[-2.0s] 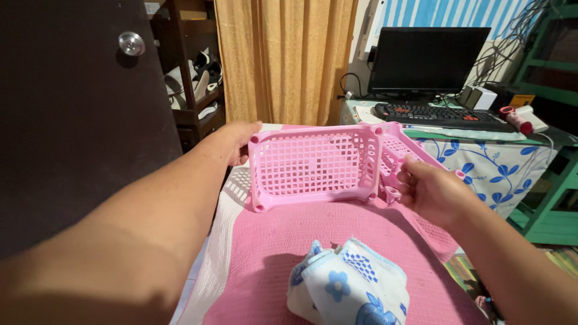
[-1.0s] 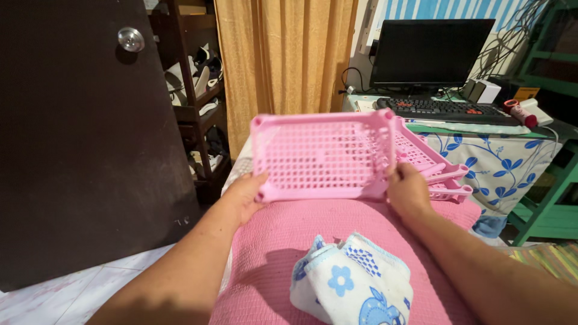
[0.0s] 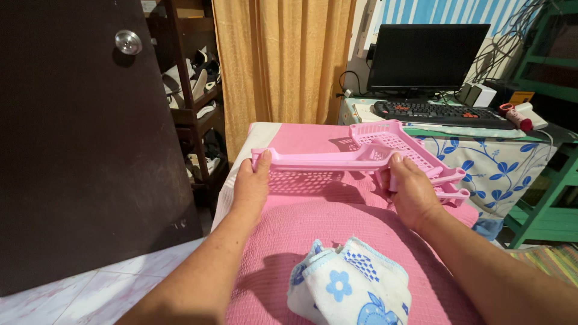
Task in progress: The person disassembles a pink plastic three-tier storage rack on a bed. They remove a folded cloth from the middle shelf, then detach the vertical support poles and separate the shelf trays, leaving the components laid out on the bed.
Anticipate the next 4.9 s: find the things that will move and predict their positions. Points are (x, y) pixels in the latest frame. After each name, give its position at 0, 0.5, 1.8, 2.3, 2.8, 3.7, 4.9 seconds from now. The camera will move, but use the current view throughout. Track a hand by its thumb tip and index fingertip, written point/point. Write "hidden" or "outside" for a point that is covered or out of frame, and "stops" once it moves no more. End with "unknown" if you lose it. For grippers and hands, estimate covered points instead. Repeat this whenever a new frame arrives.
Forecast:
pink perforated shelf tray: (323, 162) (326, 169) (320, 169) (319, 173) (313, 154) (310, 162) (305, 177)
pink plastic support pole: (394, 179) (394, 191) (386, 188) (387, 183) (385, 152) (377, 166) (383, 182)
left hand: (267, 154)/(265, 163) (278, 175)/(275, 178) (346, 182)/(333, 172) (350, 183)/(336, 175) (351, 154)/(336, 147) (342, 164)/(332, 156) (390, 163)/(371, 161)
right hand: (397, 155)/(385, 167) (398, 164)/(391, 178) (382, 181)/(377, 190) (381, 182)/(385, 180) (387, 151)/(381, 161) (378, 168)/(368, 174) (377, 181)/(370, 190)

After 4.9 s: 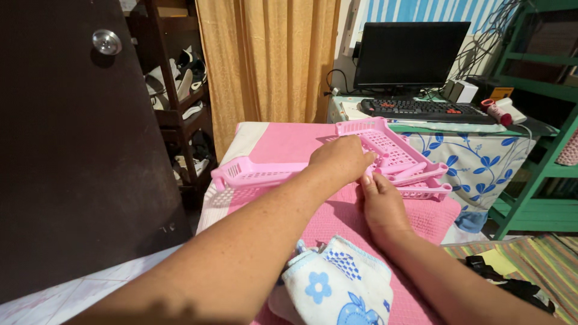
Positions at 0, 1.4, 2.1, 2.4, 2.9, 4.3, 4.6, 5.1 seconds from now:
pink perforated shelf tray: (291, 173) (287, 174) (283, 173) (283, 172) (286, 175) (278, 187) (282, 187) (283, 185)
pink plastic support pole: (368, 177) (363, 188) (360, 188) (360, 189) (362, 190) (349, 149) (388, 154) hidden
left hand: (375, 159)/(357, 157) (369, 166)/(352, 160) (363, 166)/(346, 159) (365, 172)/(349, 164) (366, 174)/(353, 167) (332, 124)/(349, 138) (367, 189)/(348, 184) (355, 212)/(346, 202)
right hand: (363, 176)/(356, 186) (360, 193)/(353, 196) (354, 190)/(347, 187) (359, 188)/(350, 192) (359, 190)/(348, 196) (338, 149)/(334, 153) (381, 154)/(381, 155) (373, 149)/(371, 163)

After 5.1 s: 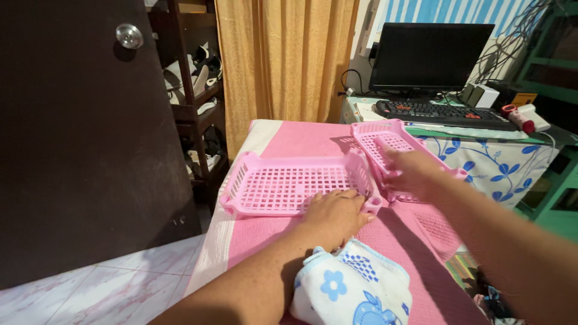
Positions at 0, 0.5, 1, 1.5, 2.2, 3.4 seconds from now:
pink perforated shelf tray: (300, 187) (321, 154) (318, 134) (335, 127) (330, 152) (345, 153)
left hand: (373, 218)/(363, 207) (355, 182)/(344, 166) (368, 154)/(339, 133) (337, 180)/(340, 166) (332, 166)/(327, 175) (341, 159)/(334, 175)
right hand: (392, 154)/(389, 167) (366, 165)/(375, 144) (344, 193)/(355, 155) (369, 161)/(356, 157) (340, 188)/(335, 198) (336, 184)/(333, 196)

